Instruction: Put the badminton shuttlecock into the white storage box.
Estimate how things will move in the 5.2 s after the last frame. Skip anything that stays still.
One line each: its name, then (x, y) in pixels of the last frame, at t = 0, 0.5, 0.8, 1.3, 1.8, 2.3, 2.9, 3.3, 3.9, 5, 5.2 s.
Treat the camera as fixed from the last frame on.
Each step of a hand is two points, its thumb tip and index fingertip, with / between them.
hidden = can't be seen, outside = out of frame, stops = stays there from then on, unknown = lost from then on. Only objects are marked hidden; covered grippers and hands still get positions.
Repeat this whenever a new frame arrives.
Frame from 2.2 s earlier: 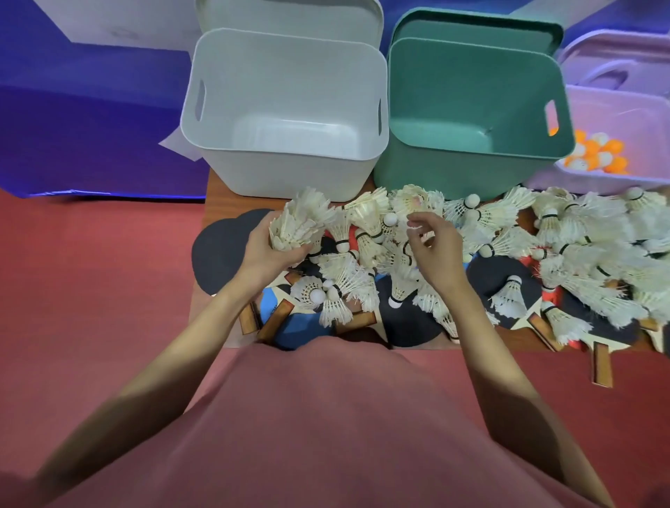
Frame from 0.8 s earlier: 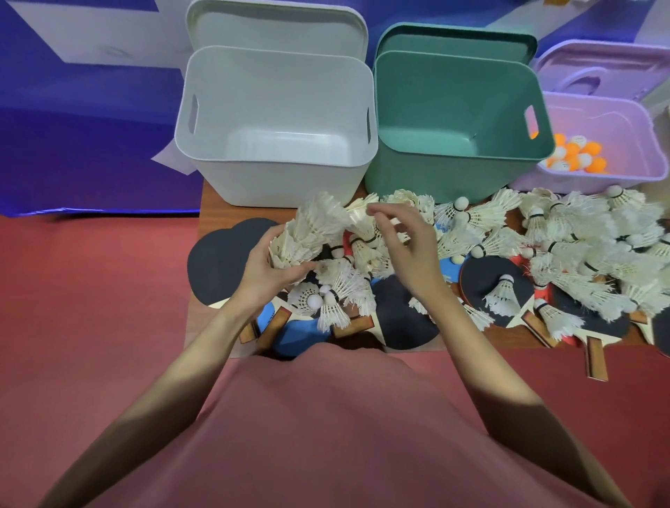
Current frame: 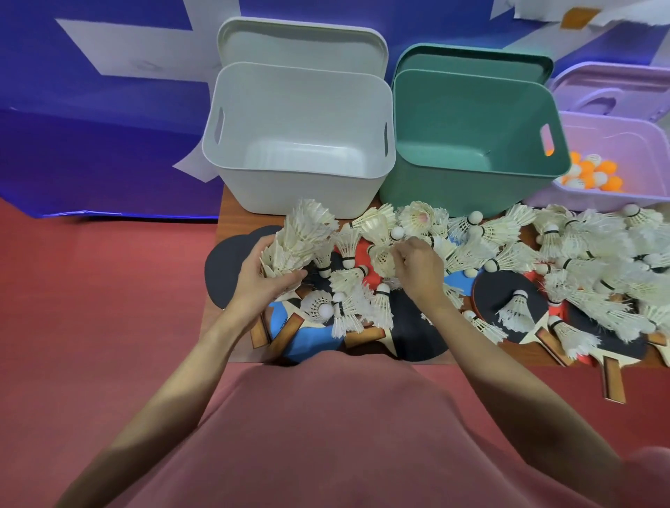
first stack of white shuttlecocks: (297, 240) (326, 247) (323, 237) (306, 238) (302, 244) (314, 231) (297, 222) (284, 218) (289, 232) (340, 103) (334, 108)
cream shuttlecock: (383, 261) (364, 226) (347, 217) (325, 212) (320, 220) hidden hidden hidden hidden hidden hidden
white shuttlecock: hidden hidden hidden hidden (386, 187) (337, 205) (319, 191) (305, 185) (312, 205) hidden hidden
cream shuttlecock: (375, 222) (375, 222) (375, 222) (375, 222) (375, 222) (375, 222) (366, 223) (364, 222) (390, 202) (389, 102) hidden
left hand: (305, 275)/(291, 239) (321, 284)/(314, 246) (323, 282)/(318, 246) (309, 285)/(302, 249) (303, 288)/(291, 254) (313, 284)/(304, 247) (301, 277)/(288, 240) (289, 272)/(274, 239) (283, 283)/(274, 250) (284, 132)/(291, 95) (279, 135)/(288, 106)
right hand: (402, 251)/(401, 260) (378, 220)/(375, 217) (369, 205)/(361, 208) (384, 244)/(380, 243) (403, 196)/(398, 193) (366, 206)/(354, 201) (376, 216)/(379, 215) (376, 223)/(386, 207) (399, 210)/(403, 206) (386, 127)/(386, 97) (379, 127)/(376, 104)

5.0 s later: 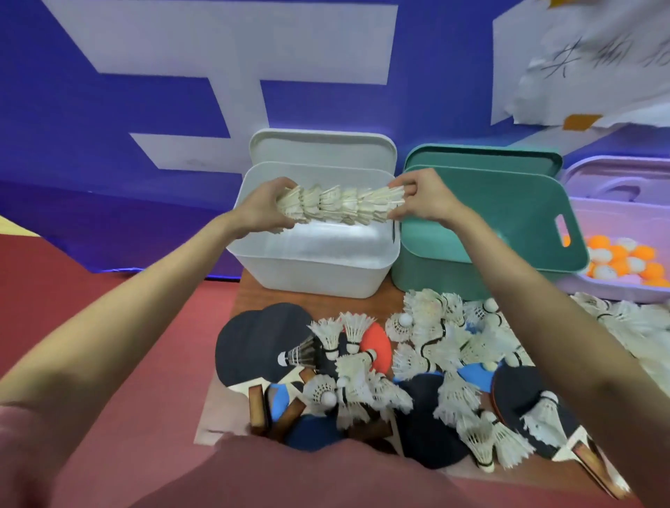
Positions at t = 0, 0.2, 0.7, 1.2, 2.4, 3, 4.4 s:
first stack of white shuttlecocks: (341, 204) (339, 205) (330, 232) (330, 249) stops
second stack of white shuttlecocks: hidden hidden hidden hidden hidden (345, 373) (408, 396)
left hand: (292, 226)/(300, 195) (290, 225)/(301, 199) (296, 243)/(306, 223) (308, 247)/(302, 251) (299, 347)/(308, 329) (350, 393)/(362, 348) (415, 423)/(416, 393)
right hand: (387, 222)/(388, 194) (382, 219)/(380, 197) (371, 224)/(365, 224) (375, 242)/(369, 242) (359, 362)/(362, 357) (367, 377)/(375, 386) (452, 405)/(450, 402)

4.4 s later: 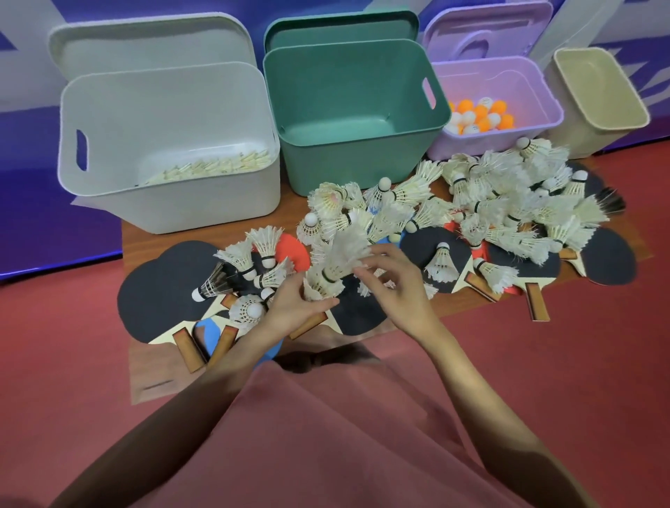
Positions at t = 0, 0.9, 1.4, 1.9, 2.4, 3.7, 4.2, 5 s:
second stack of white shuttlecocks: (322, 281) (239, 274) (247, 271) (182, 282) (152, 295) (236, 276) (231, 270) (207, 282)
white shuttlecock: (344, 252) (241, 263) hidden hidden hidden hidden hidden hidden
white shuttlecock with red marks: hidden (318, 289) (271, 248) (183, 270) hidden hidden hidden hidden
white shuttlecock: (247, 312) (247, 312) (247, 312) (247, 312) (243, 317) (253, 241) (244, 245) hidden
white shuttlecock: hidden (280, 310) (280, 310) (280, 310) (280, 310) (280, 310) (280, 310) (294, 298)
left hand: (335, 302)/(329, 275) (261, 295)/(247, 275) (265, 294)/(251, 270) (214, 298)/(195, 282) (187, 302)/(164, 292) (267, 298)/(250, 268) (254, 295)/(236, 271) (229, 314)/(208, 286)
right hand: (356, 269)/(354, 267) (331, 270)/(335, 280) (289, 230)/(289, 237) (239, 260)/(236, 257) (249, 336)/(234, 307) (250, 264)/(255, 271) (243, 275)/(233, 264) (299, 273)/(301, 278)

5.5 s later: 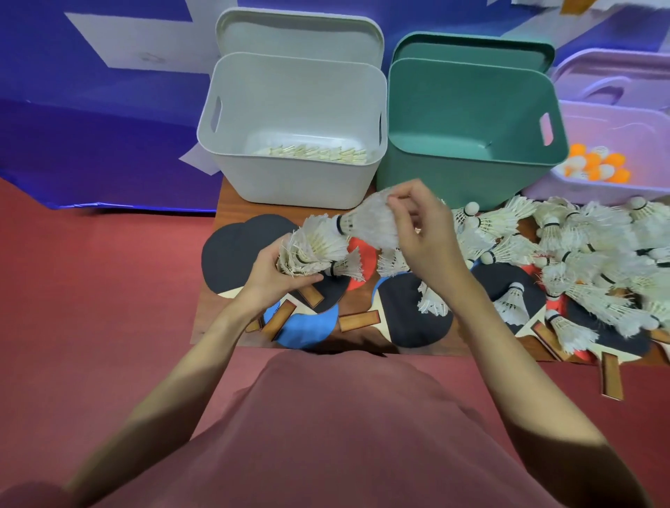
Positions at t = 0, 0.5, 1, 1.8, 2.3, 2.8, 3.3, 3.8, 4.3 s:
second stack of white shuttlecocks: (312, 247) (333, 248) (308, 223) (286, 231) (268, 210) (261, 206) (265, 213) (247, 213) (246, 213)
white shuttlecock: (368, 220) (352, 238) (316, 205) hidden hidden hidden hidden hidden hidden
white shuttlecock: (347, 266) (347, 266) (347, 266) (324, 179) (278, 186) (271, 184) hidden hidden hidden
white shuttlecock: (311, 243) (311, 243) (311, 243) (311, 243) (311, 243) (310, 240) (284, 143) (253, 181) (251, 181)
black shuttlecock: (290, 256) (290, 256) (290, 256) (290, 256) (290, 256) (290, 256) (290, 256) (290, 256) (294, 234)
left hand: (320, 278)/(312, 245) (342, 281)/(336, 239) (321, 256)/(311, 231) (293, 265)/(286, 241) (282, 251)/(271, 224) (271, 248)/(261, 223) (275, 253)/(266, 229) (259, 261)/(249, 240) (256, 261)/(247, 242)
right hand: (394, 199)/(386, 205) (368, 218)/(368, 227) (368, 213)/(364, 219) (348, 190)/(343, 185) (329, 168)/(318, 163) (325, 238)/(319, 238) (316, 160)/(307, 159) (313, 200)/(312, 190) (310, 231)/(308, 236)

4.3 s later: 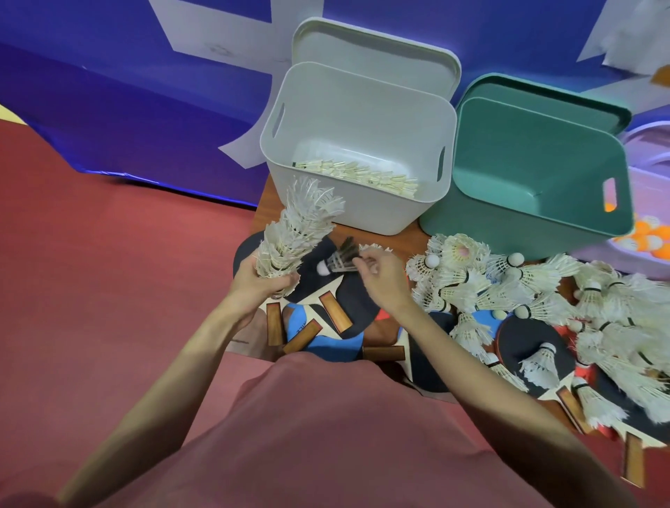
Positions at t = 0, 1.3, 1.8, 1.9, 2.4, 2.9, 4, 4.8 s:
second stack of white shuttlecocks: (297, 230) (331, 208) (325, 213) (325, 211) (341, 210) (397, 121) (365, 149) (359, 151)
black shuttlecock: (339, 259) (379, 172) (374, 178) (375, 178) (395, 180) (452, 131) (398, 161) (399, 161)
white shuttlecock: (375, 262) (375, 262) (371, 264) (377, 267) (433, 170) (464, 132) hidden (410, 161)
left hand: (300, 281)/(291, 259) (327, 265)/(322, 239) (319, 270)/(316, 244) (320, 270)/(317, 244) (329, 264)/(327, 238) (356, 157)/(343, 103) (351, 158)/(346, 134) (364, 148)/(383, 129)
right hand: (356, 259)/(353, 262) (438, 191)/(427, 182) (382, 258)/(380, 252) (388, 261)/(386, 258) (457, 179)/(450, 177) (452, 152)/(457, 105) (412, 153)/(407, 153) (479, 168)/(474, 154)

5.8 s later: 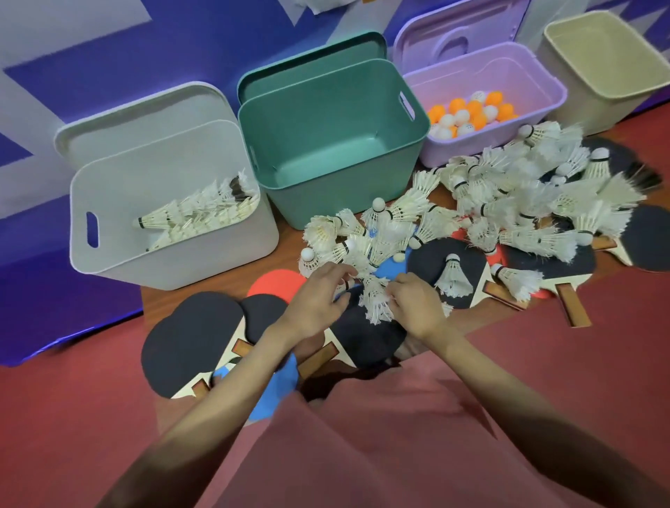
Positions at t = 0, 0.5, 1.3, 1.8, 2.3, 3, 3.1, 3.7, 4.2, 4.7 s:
third stack of white shuttlecocks: (376, 300) (372, 298) (329, 302) (343, 303) (346, 309) (344, 308) (348, 301) (363, 281) (404, 263) (388, 278)
white shuttlecock: hidden hidden (387, 272) (350, 303) (351, 310) hidden hidden hidden hidden hidden
white shuttlecock: (431, 312) (431, 312) (431, 312) (431, 312) (428, 311) (352, 293) (355, 292) hidden hidden hidden
white shuttlecock: (452, 277) (452, 277) (452, 277) (452, 277) (452, 277) (452, 277) (452, 277) (452, 268) (423, 240) (399, 246)
left hand: (345, 292)/(353, 272) (367, 316)/(372, 294) (330, 317)/(325, 301) (366, 319)/(353, 282) (357, 329)/(350, 293) (362, 326)/(356, 292) (361, 322)/(354, 288) (380, 300)/(367, 268) (425, 281)/(400, 257) (409, 304)/(386, 271)
right hand: (397, 301)/(398, 303) (381, 293)/(383, 288) (403, 264)/(405, 272) (355, 294)/(362, 292) (422, 309)/(441, 320) (363, 311)/(353, 298) (371, 303)/(371, 279) (471, 270)/(467, 274) (431, 240)/(442, 236) (401, 259)/(408, 250)

